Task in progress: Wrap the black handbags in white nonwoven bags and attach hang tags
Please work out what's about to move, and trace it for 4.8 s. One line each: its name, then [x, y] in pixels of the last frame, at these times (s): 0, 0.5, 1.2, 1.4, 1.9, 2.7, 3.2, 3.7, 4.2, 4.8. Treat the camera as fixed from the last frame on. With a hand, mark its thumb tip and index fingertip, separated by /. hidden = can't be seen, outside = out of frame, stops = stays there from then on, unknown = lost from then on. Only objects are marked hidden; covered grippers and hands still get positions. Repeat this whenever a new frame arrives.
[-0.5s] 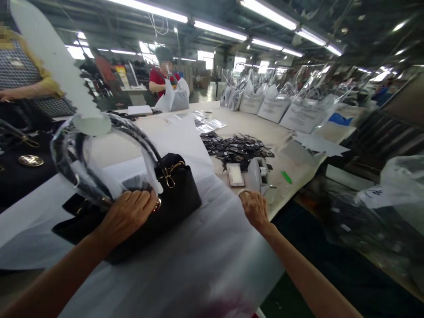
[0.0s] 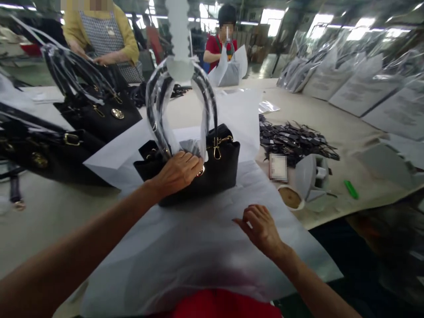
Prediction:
black handbag with gold emblem: [191, 172] [193, 169] [193, 161] [193, 158] [191, 160] [189, 163] stops
white nonwoven wrapping sheet: [202, 216] [198, 218] [192, 209] [189, 200] [194, 183] [192, 169] [190, 170] [192, 171] [192, 170] [189, 173]
left hand: [199, 164]/[201, 161] [200, 165]/[200, 162] [207, 185]/[197, 170] [198, 169]/[197, 171] unknown
right hand: [238, 217]/[244, 223] [224, 251]/[223, 249] [213, 168]/[214, 169] [205, 186]/[207, 162] [209, 162]/[205, 159] [200, 131]/[195, 132] [198, 130]/[201, 136] [203, 125]/[192, 117] [198, 133]/[199, 142] [195, 167]/[195, 168]

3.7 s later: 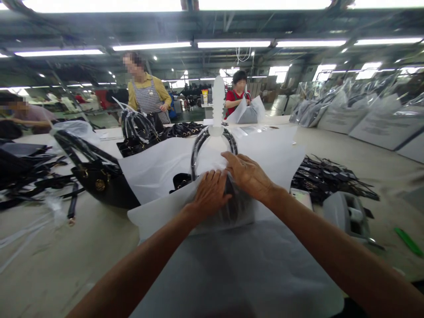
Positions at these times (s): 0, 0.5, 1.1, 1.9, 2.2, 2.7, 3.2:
left hand: [230, 195]/[225, 173] [231, 194]/[223, 183] [218, 199]/[223, 191] [222, 205]/[225, 199] [222, 209]/[229, 200] [222, 210]/[233, 198] [222, 210]/[223, 198]
right hand: [228, 166]/[219, 160] [223, 172]/[223, 179] [218, 200]/[218, 201] [316, 231]/[311, 222] [372, 231]/[371, 237] [381, 255]/[373, 258] [318, 246]/[318, 247]

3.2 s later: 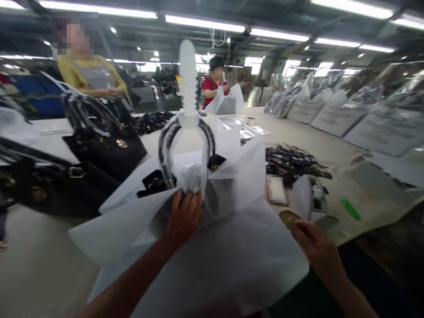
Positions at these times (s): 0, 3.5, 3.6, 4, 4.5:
black hang tag with gold lettering: hidden [299, 155] [290, 171] [254, 198] [243, 204]
right hand: [291, 229]/[291, 229] [316, 147]/[310, 152] [306, 161]/[302, 164] [266, 185]/[263, 189] [255, 190]/[251, 196]

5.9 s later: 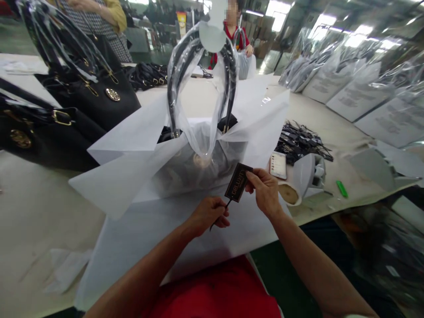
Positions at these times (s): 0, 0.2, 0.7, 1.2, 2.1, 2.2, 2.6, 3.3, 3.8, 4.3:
black hang tag with gold lettering: [238, 182] [234, 188] [233, 194] [232, 194] [230, 197] [229, 198] [224, 198] [212, 180] [210, 163] [210, 160]
left hand: [223, 211]/[227, 212] [218, 218]/[222, 215] [216, 220]/[218, 218] [218, 220]/[220, 220] [217, 221]/[218, 216] [213, 220]/[216, 216] [202, 205]/[206, 205] [159, 130]/[171, 127] [177, 116]/[180, 117] [181, 117]/[185, 117]
right hand: [247, 172]/[246, 176] [242, 178]/[241, 182] [243, 186]/[245, 186] [223, 214]/[217, 214] [223, 219]/[220, 221] [223, 218]/[219, 221] [211, 208]/[205, 204] [199, 136]/[202, 148] [195, 116]/[197, 124] [196, 111]/[197, 119]

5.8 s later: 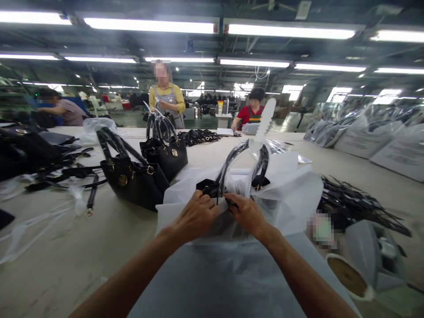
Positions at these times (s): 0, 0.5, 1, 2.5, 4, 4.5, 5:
black handbag with gold emblem: [225, 212] [225, 212] [225, 212] [225, 212] [240, 208] [242, 172] [242, 168]
white nonwoven wrapping sheet: [231, 216] [231, 216] [231, 216] [231, 216] [237, 215] [229, 184] [225, 183]
black hang tag with gold lettering: [235, 207] [244, 233] [219, 223] [220, 199] [205, 235] [218, 196] [229, 189]
left hand: [215, 211]/[214, 217] [217, 219]/[214, 224] [213, 219]/[206, 220] [212, 208]/[220, 203] [257, 160]/[249, 146] [251, 117]/[246, 115] [230, 133]/[227, 133]
right hand: [233, 204]/[221, 196] [233, 219]/[230, 210] [231, 221]/[228, 214] [219, 208]/[217, 202] [227, 256]/[229, 258] [235, 208]/[235, 199] [237, 210]/[233, 199]

